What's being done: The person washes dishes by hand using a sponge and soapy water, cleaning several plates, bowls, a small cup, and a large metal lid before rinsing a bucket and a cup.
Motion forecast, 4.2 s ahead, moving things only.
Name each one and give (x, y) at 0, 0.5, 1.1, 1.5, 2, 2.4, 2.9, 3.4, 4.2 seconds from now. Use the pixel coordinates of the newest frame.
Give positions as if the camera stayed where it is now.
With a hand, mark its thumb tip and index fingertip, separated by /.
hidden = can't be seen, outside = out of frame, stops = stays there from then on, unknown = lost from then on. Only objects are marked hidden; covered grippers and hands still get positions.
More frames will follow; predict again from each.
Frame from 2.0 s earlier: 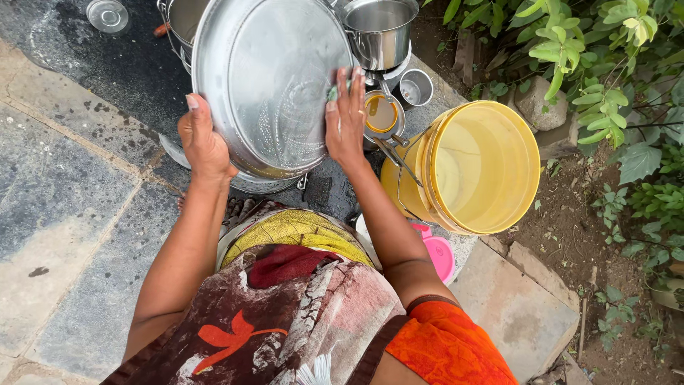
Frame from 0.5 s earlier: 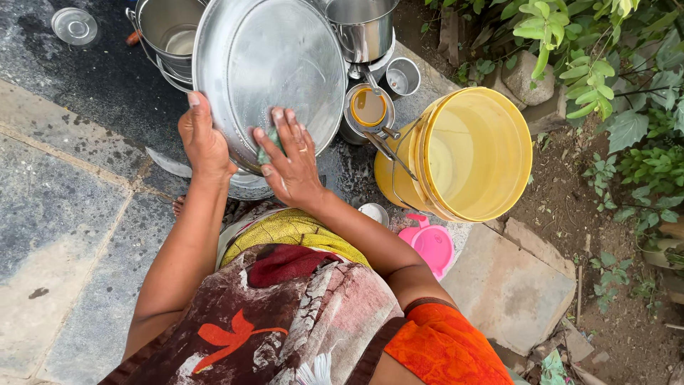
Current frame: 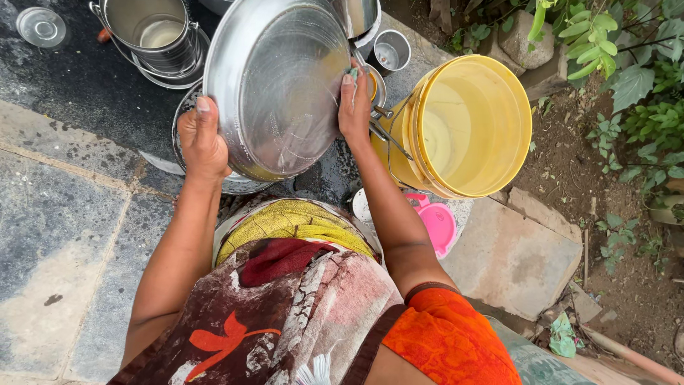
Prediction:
large round steel plate: (280, 86) (316, 81) (336, 95) (344, 78) (322, 59) (324, 67) (318, 34) (326, 19) (331, 49)
green scrub sponge: (352, 76) (361, 147) (369, 209) stops
left hand: (203, 103)/(211, 137) (287, 101)/(282, 93) (353, 63)/(334, 74) (361, 44)/(356, 55) (293, 11)/(289, 33) (265, 13)/(259, 40) (227, 5)/(247, 7) outside (325, 119)/(322, 119)
right hand: (346, 78)/(348, 60) (361, 197)/(370, 181) (456, 135)/(451, 137) (455, 59)/(440, 57) (464, 116)/(460, 119) (464, 68)/(454, 56) (449, 66)/(436, 68) (443, 79)/(435, 72) (440, 91)/(427, 88)

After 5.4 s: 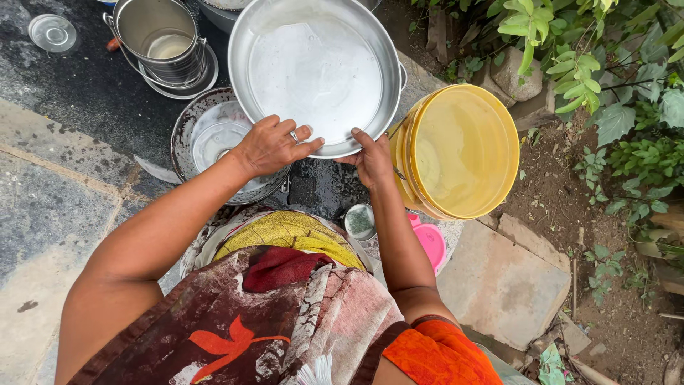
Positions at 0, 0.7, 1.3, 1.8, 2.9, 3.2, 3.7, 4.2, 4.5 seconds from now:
large round steel plate: (314, 73) (319, 74) (323, 70) (324, 66) (261, 58) (299, 71) (301, 73) (305, 90) (309, 97)
left hand: (302, 145)/(319, 141) (264, 126)/(289, 103) (250, 112)/(259, 110) (231, 78)/(246, 100) (183, 83)/(200, 79) (241, 91)/(246, 89) (253, 98)/(246, 90) (256, 108)/(243, 96) (243, 115)/(241, 107)
right hand: (358, 129)/(353, 122) (359, 137)/(360, 128) (362, 136)/(374, 114) (365, 132)/(374, 113) (457, 148)/(456, 153) (433, 112)/(422, 110) (463, 144)/(462, 147) (465, 111)/(458, 106) (461, 141)/(461, 141)

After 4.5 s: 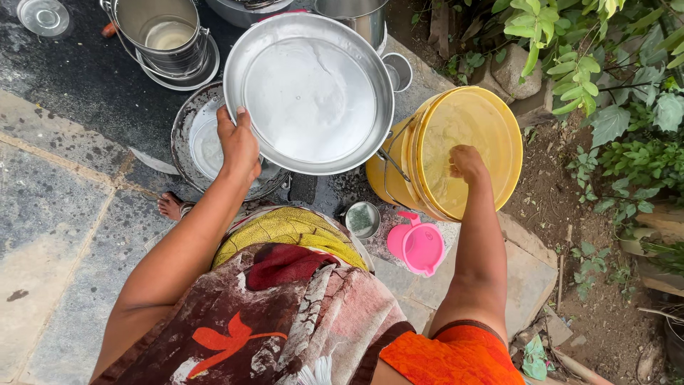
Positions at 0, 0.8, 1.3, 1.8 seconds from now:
large round steel plate: (309, 94) (324, 119) (323, 121) (307, 106)
left hand: (242, 110)/(240, 101) (259, 130)/(258, 121) (257, 129)/(258, 121) (231, 123)/(235, 116)
right hand: (457, 145)/(458, 145) (373, 67)/(376, 52) (383, 57)/(386, 59) (412, 58)/(403, 75)

